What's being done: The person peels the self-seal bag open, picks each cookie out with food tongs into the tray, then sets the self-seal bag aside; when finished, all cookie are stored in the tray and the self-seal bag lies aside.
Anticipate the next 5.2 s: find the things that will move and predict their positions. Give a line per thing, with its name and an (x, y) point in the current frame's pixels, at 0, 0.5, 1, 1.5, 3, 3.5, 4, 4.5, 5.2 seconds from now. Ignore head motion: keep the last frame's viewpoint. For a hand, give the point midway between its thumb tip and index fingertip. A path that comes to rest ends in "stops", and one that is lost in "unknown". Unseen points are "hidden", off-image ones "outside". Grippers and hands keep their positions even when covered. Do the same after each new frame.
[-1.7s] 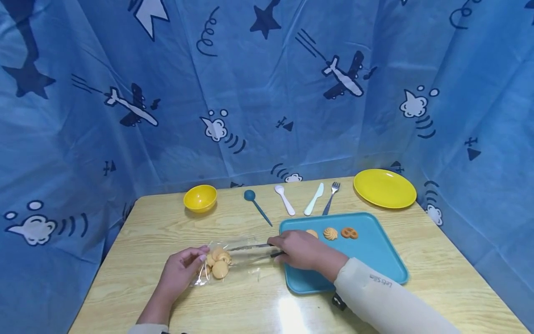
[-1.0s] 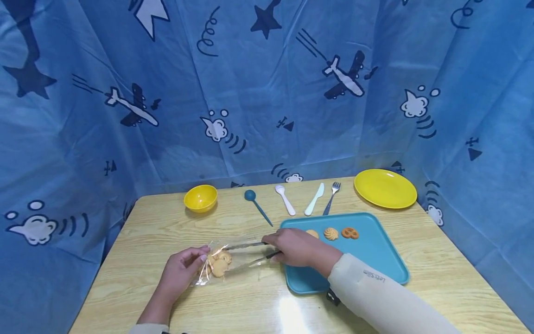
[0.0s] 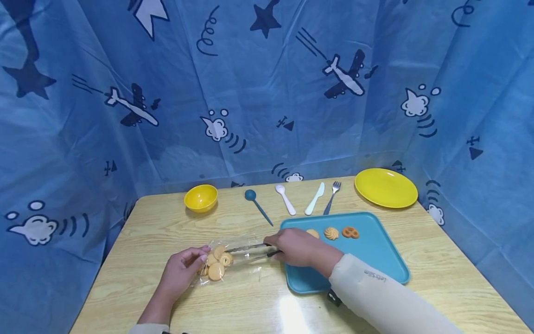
metal food tongs: (255, 251) (266, 250) (277, 247) (347, 237) (391, 236) (302, 246) (266, 250) (252, 250) (270, 251)
scalloped smiley cookie: (227, 260) (233, 255) (244, 251) (312, 228) (368, 231) stops
plain round cookie: (219, 252) (219, 252) (219, 252) (219, 252) (219, 252) (219, 252) (219, 252) (219, 252) (238, 255)
right hand: (268, 246) (277, 247) (288, 245) (354, 237) (392, 240) (311, 245) (274, 245) (264, 248) (279, 246)

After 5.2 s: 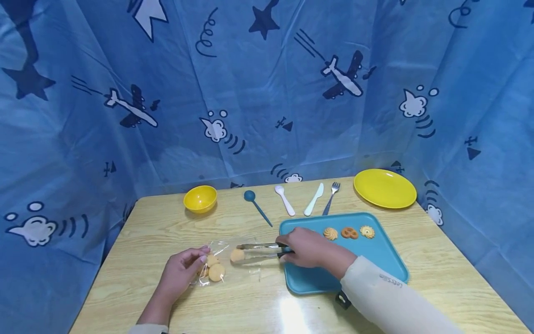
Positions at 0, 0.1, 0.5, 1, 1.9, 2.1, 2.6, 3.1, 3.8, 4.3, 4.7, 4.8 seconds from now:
metal food tongs: (269, 251) (275, 251) (319, 252) (334, 263) (281, 252) (267, 256) (254, 257) (249, 258) (261, 254) stops
plain round cookie: (237, 256) (243, 255) (282, 253) (298, 262) (296, 266) stops
plain round cookie: (216, 273) (216, 273) (216, 273) (216, 273) (216, 273) (216, 273) (216, 273) (216, 273) (228, 263) stops
right hand: (278, 247) (284, 247) (323, 249) (338, 259) (290, 250) (278, 251) (265, 249) (260, 250) (270, 249) (270, 250) stops

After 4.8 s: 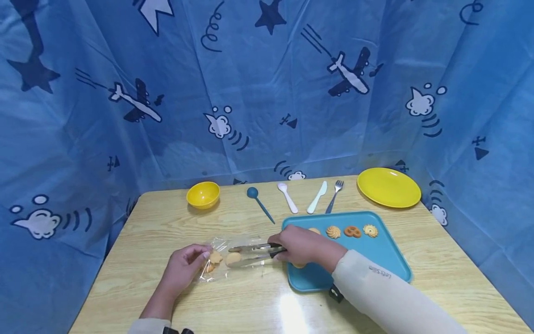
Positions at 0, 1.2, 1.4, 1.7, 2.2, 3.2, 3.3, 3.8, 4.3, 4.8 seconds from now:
metal food tongs: (261, 252) (266, 251) (266, 252) (266, 251) (281, 246) (351, 261) (351, 261) (330, 255) (276, 250) (250, 254)
plain round cookie: (233, 259) (241, 256) (241, 256) (240, 255) (253, 248) (321, 256) stops
right hand: (273, 251) (276, 251) (276, 251) (275, 250) (289, 246) (355, 260) (355, 260) (334, 253) (285, 249) (263, 253)

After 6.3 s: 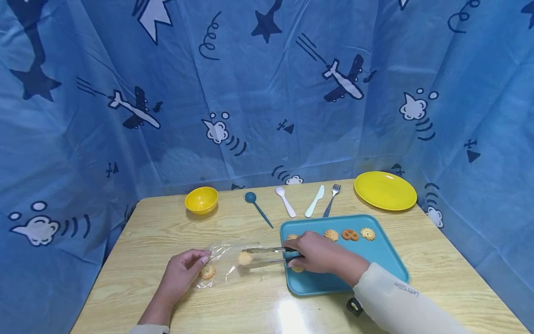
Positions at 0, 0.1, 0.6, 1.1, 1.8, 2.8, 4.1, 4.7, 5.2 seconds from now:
metal food tongs: (276, 255) (283, 255) (339, 251) (378, 262) (380, 262) (376, 267) (359, 259) (275, 253) (246, 259)
star-shaped cookie: (244, 259) (251, 258) (304, 247) (345, 257) (346, 257) (338, 255) (341, 259) stops
right hand: (285, 252) (291, 252) (343, 250) (380, 263) (382, 263) (378, 267) (361, 258) (285, 250) (257, 252)

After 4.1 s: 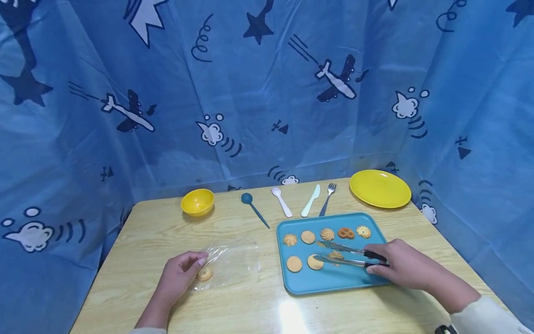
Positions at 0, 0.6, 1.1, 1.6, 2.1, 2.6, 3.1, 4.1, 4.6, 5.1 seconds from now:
metal food tongs: (355, 257) (272, 253) (243, 259) (235, 261) (240, 259) (270, 251) (327, 243) (390, 261) (398, 240) (421, 244)
scalloped smiley cookie: (204, 274) (204, 274) (204, 274) (204, 274) (211, 268) (240, 256) (295, 242) (354, 255) stops
right hand: (357, 256) (282, 250) (254, 253) (245, 257) (251, 254) (279, 248) (333, 241) (393, 263) (401, 249) (423, 254)

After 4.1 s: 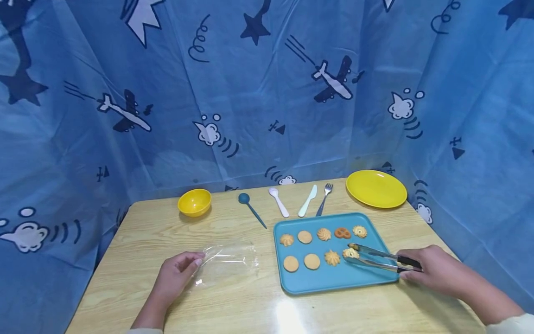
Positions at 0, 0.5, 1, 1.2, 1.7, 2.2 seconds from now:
metal food tongs: (386, 261) (394, 239) (417, 244) stops
right hand: (389, 262) (397, 248) (418, 254) (418, 254) (416, 259) (417, 258)

